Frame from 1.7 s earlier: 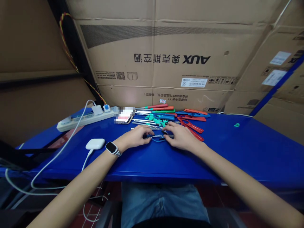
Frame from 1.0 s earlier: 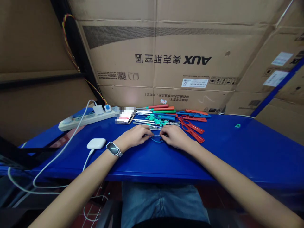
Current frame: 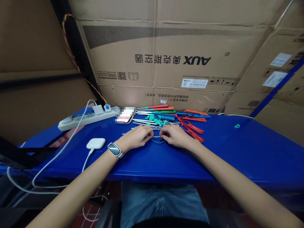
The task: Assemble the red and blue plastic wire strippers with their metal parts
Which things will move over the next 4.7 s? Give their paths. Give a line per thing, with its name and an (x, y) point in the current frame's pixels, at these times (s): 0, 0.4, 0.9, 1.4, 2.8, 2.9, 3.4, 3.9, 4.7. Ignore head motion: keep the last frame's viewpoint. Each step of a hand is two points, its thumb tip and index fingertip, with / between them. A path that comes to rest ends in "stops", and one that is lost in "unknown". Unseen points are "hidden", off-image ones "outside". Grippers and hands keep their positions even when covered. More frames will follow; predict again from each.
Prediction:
left hand: (151, 136)/(151, 138) (151, 136)/(151, 138) (151, 134)/(151, 137) (150, 134)/(152, 137) (149, 136)/(154, 137) (149, 136)/(153, 138) (150, 138)/(153, 138) (151, 138)/(153, 138) (153, 139)/(158, 138)

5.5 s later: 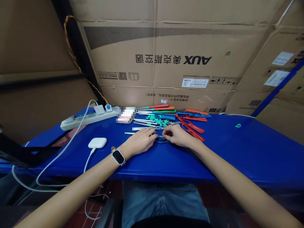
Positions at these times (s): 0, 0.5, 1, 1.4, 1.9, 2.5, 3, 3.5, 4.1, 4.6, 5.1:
silver metal tube: (139, 134) (140, 134) (140, 135) (140, 134) (140, 135) (140, 136) (145, 137) (147, 137) (151, 137) stops
right hand: (165, 136)/(163, 138) (165, 136)/(163, 138) (165, 136)/(164, 138) (165, 136)/(163, 138) (165, 136)/(164, 138) (166, 137)/(166, 138) (168, 136)/(167, 138) (158, 140)/(158, 135) (158, 140)/(157, 138) (158, 141)/(157, 139) (161, 130)/(159, 132)

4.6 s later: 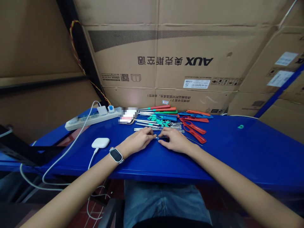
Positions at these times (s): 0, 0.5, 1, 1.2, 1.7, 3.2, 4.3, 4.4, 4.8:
silver metal tube: (154, 138) (154, 138) (154, 137) (153, 137) (153, 137) (153, 137) (145, 138) stops
blue handle shell with wires: (167, 139) (173, 141) (176, 139) (176, 139) (176, 139) (172, 139) (170, 140) (170, 140) (168, 138)
left hand: (153, 138)/(156, 139) (155, 139)/(155, 139) (154, 137)/(155, 135) (153, 132)/(153, 131) (161, 127)/(165, 118) (162, 135)/(162, 135) (164, 138)/(165, 139) (164, 138)/(164, 139) (162, 140)/(164, 139)
right hand: (160, 141)/(159, 139) (162, 131)/(161, 132) (166, 116)/(165, 116) (166, 114)/(165, 116) (175, 122)/(170, 122) (170, 135)/(170, 135) (170, 137)/(171, 138) (168, 136)/(170, 136) (167, 138)/(167, 138)

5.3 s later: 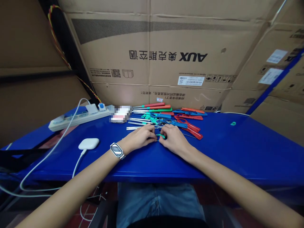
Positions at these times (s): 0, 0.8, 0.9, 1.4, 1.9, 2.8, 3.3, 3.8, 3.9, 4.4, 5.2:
silver metal tube: hidden hidden hidden (145, 136) (145, 136) (145, 136) (139, 137) (134, 135) (134, 135) (135, 134) (138, 135)
blue handle shell with wires: (161, 137) (164, 137) (165, 137) (171, 137) (171, 137) (171, 137) (170, 137) (166, 137) (167, 137) (168, 137) (163, 137)
blue handle cover shell: (163, 116) (163, 116) (163, 116) (170, 118) (169, 126) (172, 124) (173, 125) (170, 125) (172, 124) (171, 126) (162, 134)
left hand: (156, 140)/(157, 141) (154, 140)/(159, 136) (154, 140)/(160, 135) (164, 121)/(168, 118) (158, 126)/(160, 124) (156, 121)/(155, 119) (166, 136)/(160, 130) (164, 139)/(168, 134) (165, 139)/(169, 133) (169, 139)/(172, 137) (141, 127)/(149, 127)
right hand: (161, 137)/(161, 137) (165, 131)/(163, 131) (171, 126)/(168, 124) (175, 124)/(173, 121) (171, 127)/(165, 122) (172, 128)/(170, 123) (174, 129)/(172, 124) (169, 127)/(168, 123) (170, 126)/(170, 122) (170, 128)/(168, 124) (163, 139)/(161, 134)

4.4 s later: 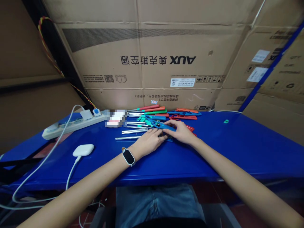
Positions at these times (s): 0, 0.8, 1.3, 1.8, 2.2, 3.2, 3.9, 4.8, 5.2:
silver metal tube: (130, 138) (132, 138) (131, 138) (129, 138) (129, 138) (132, 106) (137, 101) (151, 113) (153, 119)
blue handle shell with wires: (163, 139) (158, 139) (158, 140) (158, 139) (157, 139) (154, 130) (126, 132) (135, 127) (136, 130)
blue handle cover shell: (165, 127) (157, 137) (157, 137) (157, 137) (156, 138) (153, 128) (124, 132) (134, 126) (136, 129)
green plastic trigger: hidden (153, 137) (153, 138) (154, 138) (154, 138) (152, 128) hidden hidden hidden
left hand: (164, 141)/(167, 138) (136, 131)/(144, 130) (141, 137)/(148, 133) (153, 142)/(152, 136) (154, 143)/(151, 137) (151, 116)/(154, 123) (138, 118)/(137, 122) (141, 125)/(141, 126) (143, 128)/(145, 125)
right hand: (164, 130)/(163, 125) (158, 140)/(156, 136) (160, 142)/(157, 136) (160, 140)/(158, 136) (160, 141)/(160, 137) (151, 134)/(157, 132) (149, 123)/(151, 123) (161, 110)/(162, 116) (165, 110)/(167, 116)

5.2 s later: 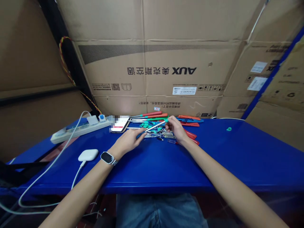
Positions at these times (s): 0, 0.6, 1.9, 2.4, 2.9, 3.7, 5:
silver metal tube: (156, 125) (155, 130) (153, 133) (165, 127) (167, 125) (180, 114) (124, 146)
blue handle shell with wires: (140, 136) (138, 138) (141, 138) (145, 138) (147, 137) (157, 135) (153, 148)
blue handle cover shell: (140, 135) (138, 137) (141, 137) (145, 137) (146, 135) (157, 133) (153, 146)
green plastic trigger: hidden hidden hidden hidden hidden (160, 131) (150, 145)
green plastic collar: (167, 120) (166, 124) (159, 131) (150, 135) (151, 134) (166, 125) hidden
left hand: (146, 134)/(148, 131) (146, 136)/(147, 139) (148, 138)/(150, 135) (149, 139)/(152, 125) (152, 137)/(153, 126) (156, 140)/(154, 140) (155, 150)/(155, 145)
right hand: (167, 117)/(170, 123) (164, 125)/(166, 128) (160, 129)/(163, 129) (149, 133)/(154, 134) (150, 130)/(154, 133) (167, 118)/(163, 125) (155, 151)/(153, 144)

